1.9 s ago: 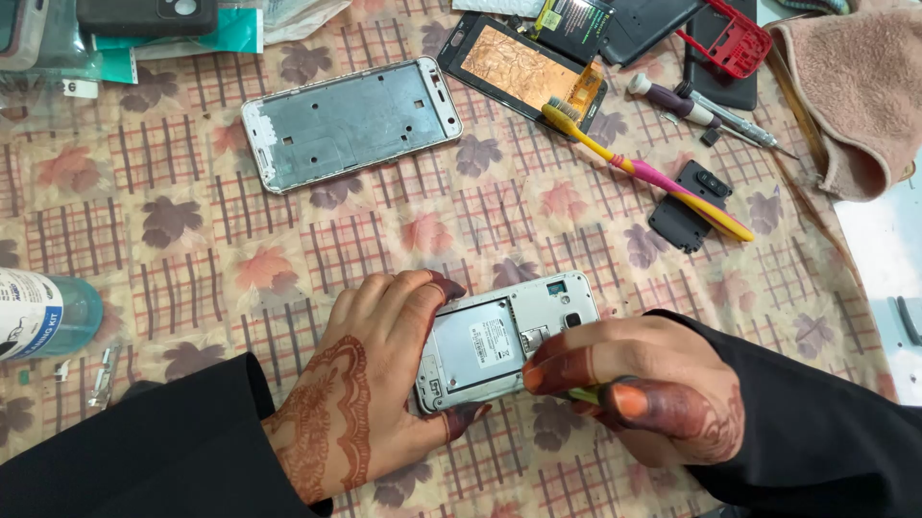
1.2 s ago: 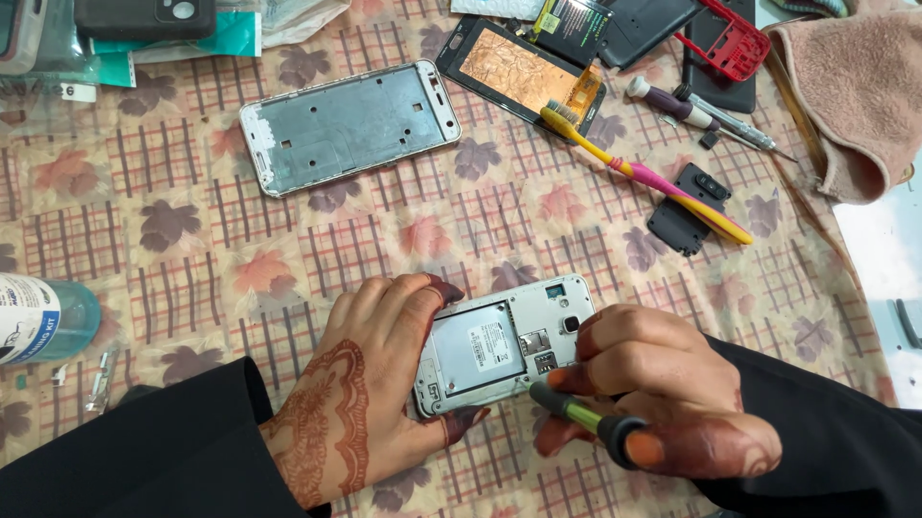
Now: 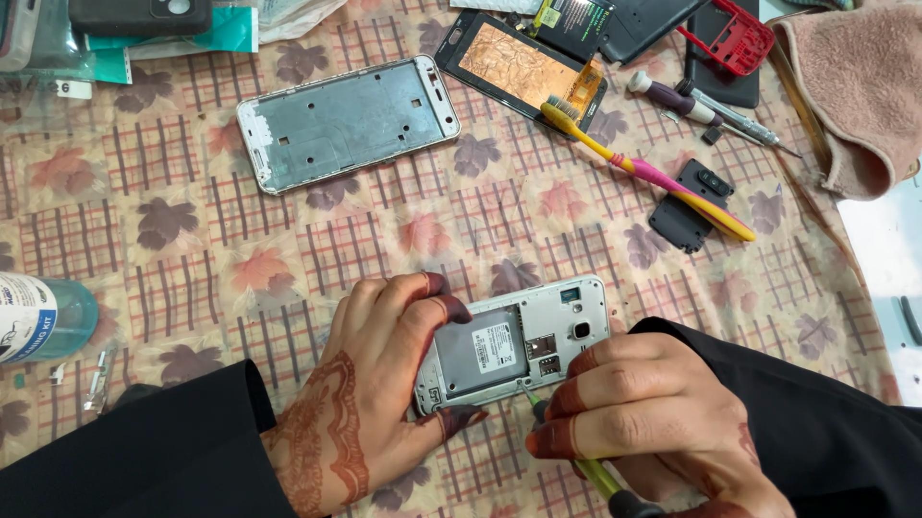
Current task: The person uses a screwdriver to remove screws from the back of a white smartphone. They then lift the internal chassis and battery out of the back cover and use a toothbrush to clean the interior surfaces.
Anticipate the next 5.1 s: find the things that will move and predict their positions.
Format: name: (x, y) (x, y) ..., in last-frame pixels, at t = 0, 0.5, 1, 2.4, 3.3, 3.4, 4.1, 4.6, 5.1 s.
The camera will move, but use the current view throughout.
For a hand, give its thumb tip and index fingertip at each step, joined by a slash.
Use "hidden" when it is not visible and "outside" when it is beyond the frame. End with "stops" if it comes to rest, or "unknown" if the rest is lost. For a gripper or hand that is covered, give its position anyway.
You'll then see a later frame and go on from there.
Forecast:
green and black screwdriver: (591, 465) (592, 462) (576, 454) (576, 450) (593, 397) (590, 402) (594, 414) (602, 428) (606, 410)
right hand: (647, 484)/(668, 471) (642, 483)/(655, 466) (534, 482)/(588, 428) (539, 473)/(574, 404) (568, 429)/(591, 383) (563, 428)/(579, 377) (608, 421)/(595, 400) (576, 440)/(608, 415) (569, 455)/(614, 400)

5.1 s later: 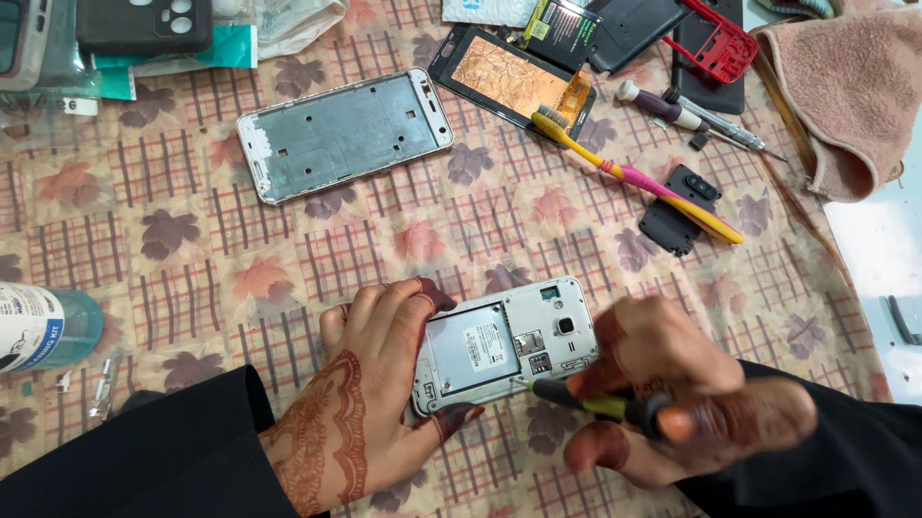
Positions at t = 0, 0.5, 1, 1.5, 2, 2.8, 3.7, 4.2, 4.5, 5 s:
green and black screwdriver: (595, 403) (573, 384) (620, 183) (602, 187) (617, 181) (608, 190) (579, 215) stops
left hand: (462, 415)/(432, 303) (458, 415)/(431, 305) (466, 417)/(435, 308) (464, 419)/(434, 306) (462, 413)/(433, 327) (461, 387)/(447, 341) (455, 372)/(433, 340) (445, 376)/(440, 322) (446, 375)/(431, 305) (449, 376)/(433, 298)
right hand: (559, 448)/(601, 393) (558, 406)/(563, 370) (619, 180)/(679, 114) (603, 232)/(663, 126) (594, 216)/(689, 98) (585, 233)/(667, 108) (569, 258)/(618, 140) (571, 255)/(626, 133) (572, 255)/(626, 134) (565, 259)/(616, 141)

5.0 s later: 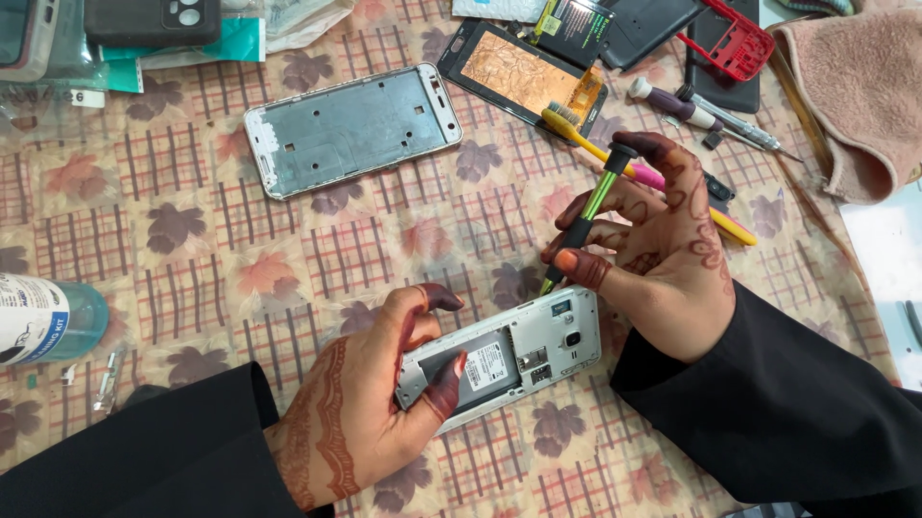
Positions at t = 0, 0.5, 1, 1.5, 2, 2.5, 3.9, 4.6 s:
white smartphone with open back: (500, 357) (500, 356) (499, 357) (501, 359) (500, 367) (498, 378) (506, 384) (506, 388)
green and black screwdriver: (585, 219) (585, 219) (653, 217) (645, 281) (638, 289) (597, 380) (527, 328) (538, 319)
left hand: (455, 375)/(440, 296) (450, 377)/(437, 290) (457, 377)/(439, 291) (454, 388)/(434, 278) (462, 364)/(461, 300) (437, 365)/(458, 327) (487, 454)/(478, 344) (485, 456)/(482, 359)
right hand: (573, 259)/(627, 141) (573, 258)/(628, 142) (612, 252)/(746, 143) (602, 314)/(736, 225) (596, 313)/(744, 239) (608, 388)/(594, 321) (519, 363)/(554, 333) (542, 329)/(590, 280)

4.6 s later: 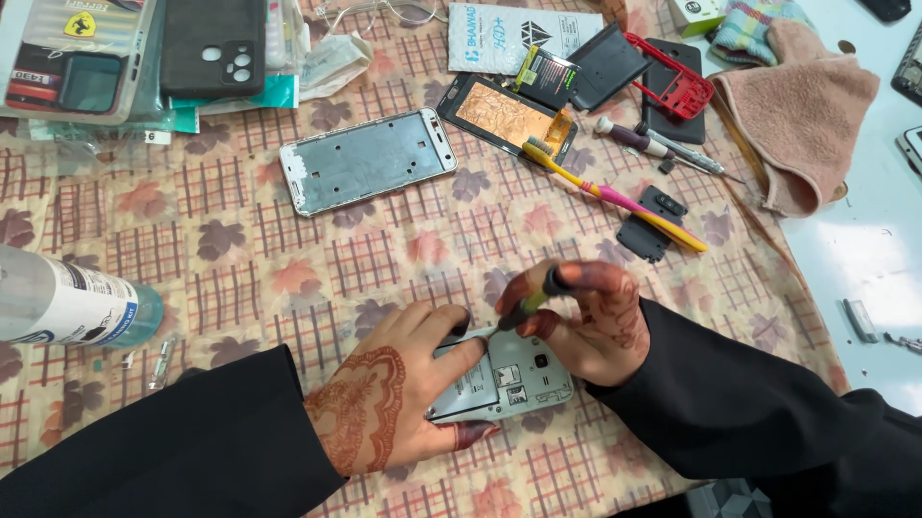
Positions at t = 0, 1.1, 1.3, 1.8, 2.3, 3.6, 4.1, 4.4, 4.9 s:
left hand: (480, 435)/(477, 349) (478, 444)/(466, 371) (480, 447)/(467, 374) (473, 447)/(472, 363) (472, 449)/(467, 365) (470, 455)/(458, 372) (468, 453)/(458, 371) (468, 450)/(459, 369) (471, 444)/(463, 364)
right hand: (530, 321)/(565, 268) (526, 339)/(562, 292) (516, 362)/(559, 283) (518, 355)/(550, 280) (515, 348)/(552, 277) (517, 342)/(556, 270) (520, 337)/(556, 263) stops

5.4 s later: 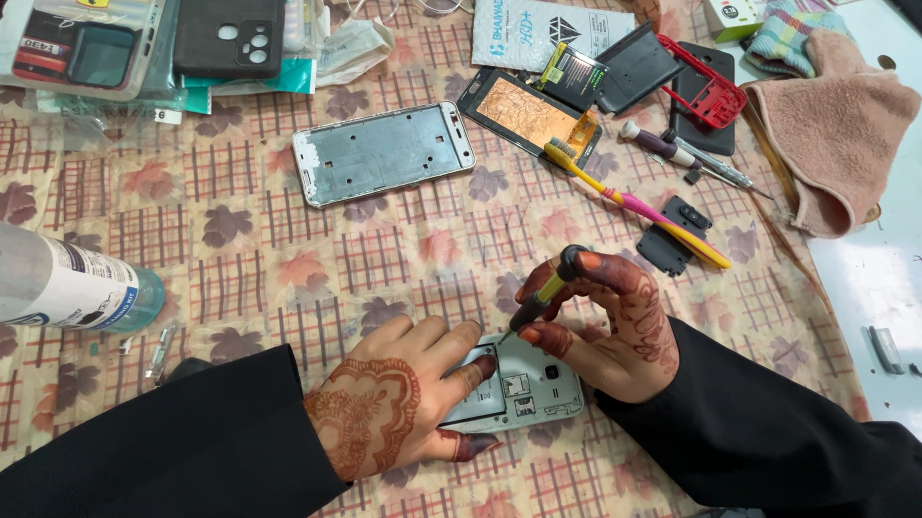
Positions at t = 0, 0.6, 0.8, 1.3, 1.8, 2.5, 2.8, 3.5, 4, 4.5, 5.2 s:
green and black screwdriver: (539, 299) (538, 326) (543, 334) (563, 325) (563, 323) (580, 304) (575, 300) (579, 303) (589, 300) (588, 310) (590, 320)
left hand: (480, 451)/(478, 366) (472, 446)/(480, 364) (477, 451)/(481, 361) (469, 451)/(479, 338) (469, 452)/(479, 338) (463, 456)/(476, 342) (490, 426)/(476, 319) (486, 419)/(480, 326) (493, 407)/(466, 305) (470, 331)/(391, 223) (474, 433)/(481, 338)
right hand: (535, 341)/(580, 266) (528, 356)/(570, 312) (532, 350)/(574, 324) (570, 332)/(606, 323) (562, 342)/(607, 311) (561, 329)/(638, 289) (556, 324)/(640, 284) (562, 325)/(648, 289) (573, 322)/(653, 276) (571, 332)/(618, 281) (572, 346)/(622, 299)

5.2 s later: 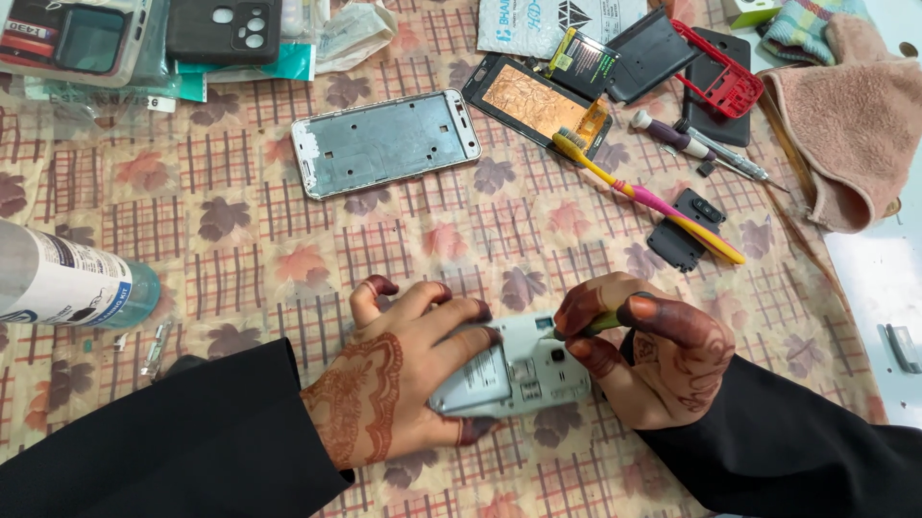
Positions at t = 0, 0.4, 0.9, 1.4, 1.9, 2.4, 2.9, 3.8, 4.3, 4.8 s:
white smartphone with open back: (506, 368) (502, 339) stops
green and black screwdriver: (598, 322) (585, 326) (591, 320) (589, 319) (588, 320) (584, 308) (586, 304) (585, 303) (589, 300) (597, 302)
left hand: (477, 435)/(484, 338) (475, 414)/(472, 325) (475, 412)/(478, 331) (475, 414)/(477, 332) (474, 412)/(477, 331) (474, 410)/(477, 326) (479, 410)/(476, 327) (477, 411)/(473, 302) stops
right hand: (578, 348)/(632, 301) (568, 347)/(625, 299) (571, 337)/(629, 298) (576, 333)/(618, 299) (572, 336)/(610, 301) (597, 319)/(636, 284) (586, 318)/(640, 264) (585, 313)/(639, 288) (586, 311)/(649, 281) (596, 311)/(649, 289)

